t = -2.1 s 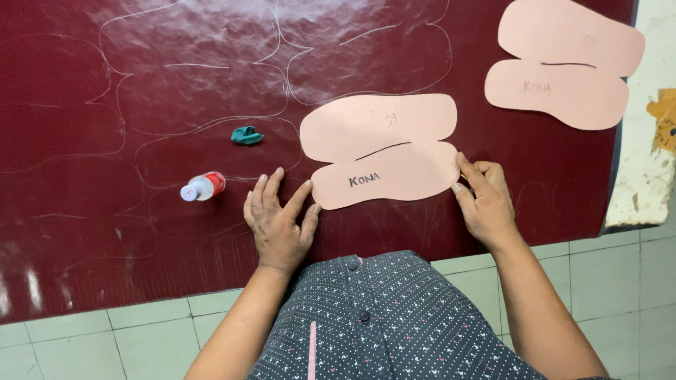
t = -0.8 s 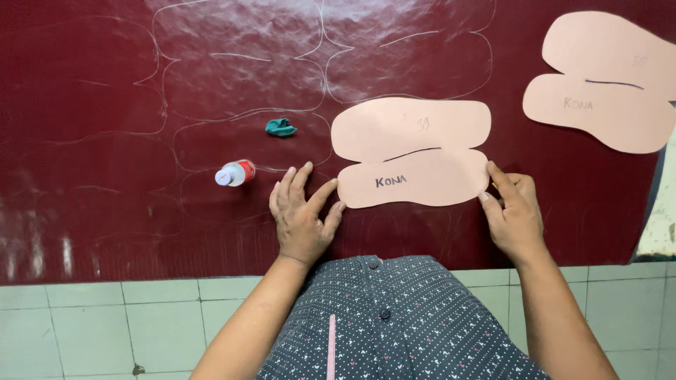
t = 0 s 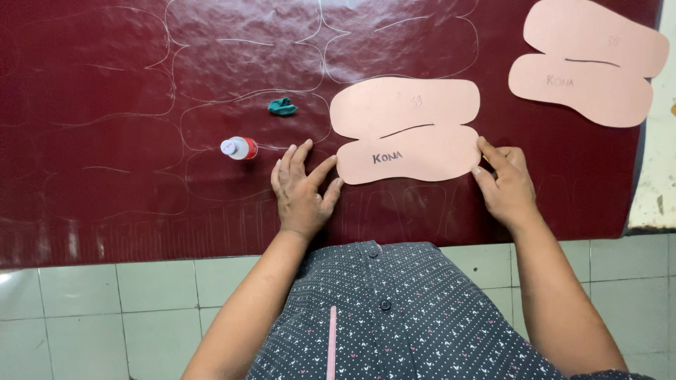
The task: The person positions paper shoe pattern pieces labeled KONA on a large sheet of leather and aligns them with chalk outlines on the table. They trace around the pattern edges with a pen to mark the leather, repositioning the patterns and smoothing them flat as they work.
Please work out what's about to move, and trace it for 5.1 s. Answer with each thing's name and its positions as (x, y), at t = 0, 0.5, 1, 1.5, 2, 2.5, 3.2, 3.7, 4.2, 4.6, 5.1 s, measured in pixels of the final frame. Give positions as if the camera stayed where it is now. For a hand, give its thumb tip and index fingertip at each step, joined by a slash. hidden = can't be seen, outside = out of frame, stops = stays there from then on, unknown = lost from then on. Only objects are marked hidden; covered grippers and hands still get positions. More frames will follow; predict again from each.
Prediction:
thin gold marking pen: (486, 160) (484, 161) (484, 162) (485, 162) (484, 162) (485, 162) (485, 164) (486, 165) (410, 72) (384, 59) (484, 66)
left hand: (341, 182)/(334, 160) (341, 181)/(326, 158) (342, 184)/(334, 159) (343, 183)/(334, 159) (342, 184)/(333, 161) (379, 193)/(390, 172) (395, 203)/(413, 172) (393, 203)/(412, 171) (399, 199)/(417, 162) (401, 196)/(417, 161) (396, 203)/(415, 166)
right hand: (473, 168)/(477, 137) (471, 166)/(475, 135) (473, 167)/(477, 136) (472, 166)/(476, 135) (471, 167)/(475, 137) (472, 165)/(477, 134) (476, 172)/(480, 143) (476, 174)/(480, 146) (401, 71)/(395, 70) (384, 59)/(381, 60) (475, 66)/(476, 67)

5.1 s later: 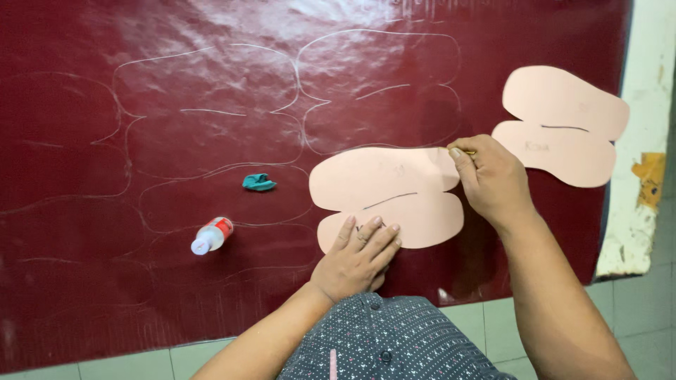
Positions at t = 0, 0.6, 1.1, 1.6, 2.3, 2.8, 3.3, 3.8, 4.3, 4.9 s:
pink paper shoe pattern, bold KONA 39: (388, 198) (385, 198) (384, 199) (386, 195) (391, 190) (396, 185) (395, 186) (393, 191) stops
thin gold marking pen: (463, 151) (469, 196) (479, 237) (393, 257) (360, 259) (337, 222) (361, 211) (398, 199) (458, 197) (471, 218)
left hand: (379, 275)/(397, 239) (378, 272)/(395, 239) (372, 264)/(392, 239) (369, 234)/(381, 230) (387, 265)/(403, 228) (388, 254)/(399, 233) (388, 251)/(395, 229) (384, 251)/(392, 223) (377, 252)/(390, 225) (375, 251)/(392, 227)
right hand: (454, 151)/(454, 149) (471, 195)/(467, 192) (475, 238)/(474, 234) (393, 262)/(391, 256) (360, 267)/(357, 261) (335, 227)/(336, 225) (359, 213)/(361, 207) (397, 204)/(394, 199) (454, 194)/(449, 190) (454, 217)/(466, 197)

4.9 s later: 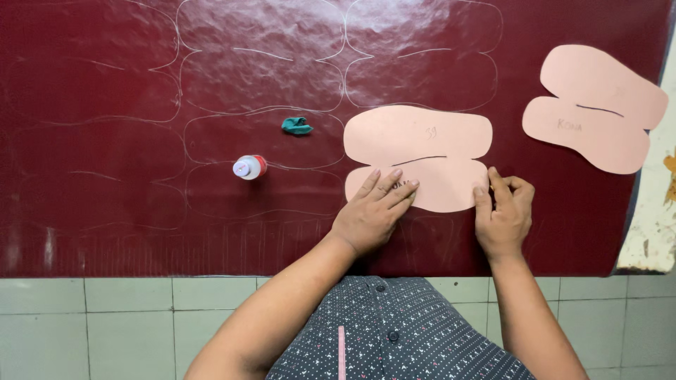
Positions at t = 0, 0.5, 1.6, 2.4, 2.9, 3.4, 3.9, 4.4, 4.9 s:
pink paper shoe pattern, bold KONA 39: (417, 159) (419, 160) (421, 159) (425, 156) (425, 159) (419, 161) (415, 161) (413, 161) (413, 186)
thin gold marking pen: (492, 191) (493, 192) (493, 192) (369, 148) (383, 110) (516, 132) (487, 117) (500, 160) (517, 201)
left hand: (395, 212)/(413, 190) (396, 212)/(415, 190) (399, 211)/(416, 190) (399, 216)/(413, 196) (402, 210)/(418, 188) (394, 215)/(416, 192) (390, 216)/(412, 192) (390, 217)/(410, 193) (389, 239)/(406, 214)
right hand: (476, 188)/(490, 171) (478, 189)/(490, 172) (479, 189)/(491, 172) (371, 150)/(369, 144) (378, 112)/(380, 107) (514, 129)/(509, 124) (487, 118)/(484, 116) (493, 157)/(495, 156) (516, 204)/(508, 196)

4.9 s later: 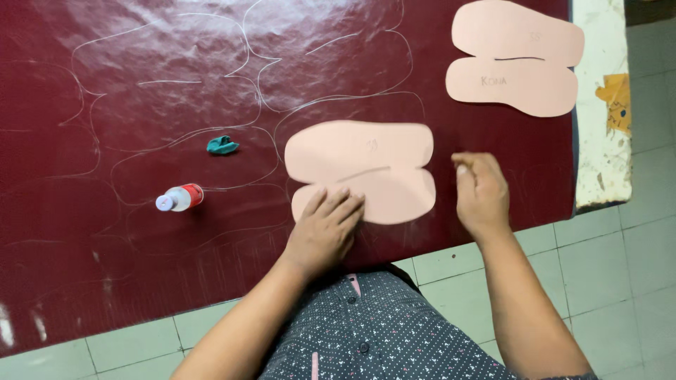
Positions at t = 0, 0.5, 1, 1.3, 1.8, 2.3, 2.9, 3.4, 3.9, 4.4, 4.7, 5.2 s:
pink paper shoe pattern, bold KONA 39: (361, 173) (321, 222) (327, 216) (328, 216) (328, 216) (327, 216) (325, 216) (335, 210) (350, 200) (400, 182) (422, 178) (420, 179)
thin gold marking pen: (465, 164) (488, 180) (474, 136) (460, 110) (463, 115) (472, 153) (465, 158) (433, 185) hidden hidden hidden hidden
left hand: (350, 232)/(361, 203) (323, 277)/(325, 255) (305, 258)/(262, 257) (302, 254)/(260, 252) (305, 254)/(264, 254) (305, 254)/(261, 251) (304, 254)/(263, 251) (306, 250)/(268, 245) (306, 250)/(283, 237) (272, 250)/(272, 234) (107, 239)/(98, 230) (53, 220)/(32, 211)
right hand: (464, 168)/(455, 161) (481, 184)/(478, 171) (461, 136)/(453, 130) (446, 112)/(446, 106) (446, 114)/(447, 112) (454, 153)/(457, 150) (449, 159)/(451, 159) (426, 194)/(412, 190) (416, 198)/(420, 185) (440, 183)/(451, 180) (455, 173)/(468, 172) (458, 177)/(466, 179)

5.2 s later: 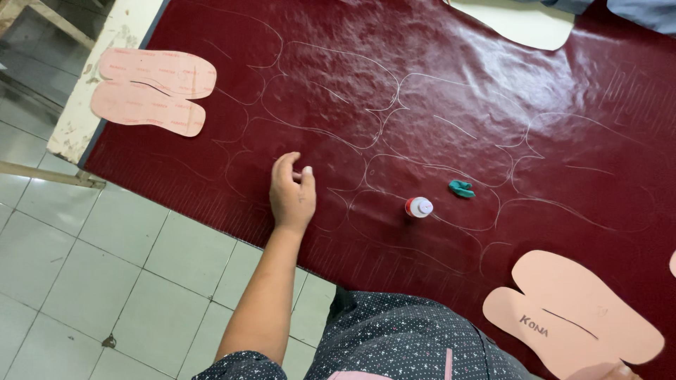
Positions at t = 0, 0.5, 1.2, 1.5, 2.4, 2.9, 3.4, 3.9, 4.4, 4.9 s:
pink paper shoe pattern, bold KONA 39: (571, 321) (570, 320) (634, 314) outside (641, 307) (633, 302) (625, 296) (539, 162) (521, 143) (521, 143)
pink paper shoe pattern, faint KONA 38: (673, 264) (673, 264) (673, 264) (673, 264) (673, 264) (673, 264) (673, 264) (673, 264) outside (654, 242)
thin gold marking pen: hidden hidden outside outside outside (634, 336) (613, 290) (593, 246) outside outside
left hand: (308, 169)/(298, 155) (354, 162)/(339, 131) (390, 174)/(393, 150) (389, 174)/(392, 150) (387, 237)/(390, 224) (324, 209)/(313, 188) (312, 200)/(280, 178) (404, 282)/(403, 261) (455, 299)/(456, 279) (471, 278)/(455, 255)
right hand: (624, 348)/(624, 354) (636, 363)/(626, 366) outside/(642, 377) outside (651, 371)/(649, 372) unknown

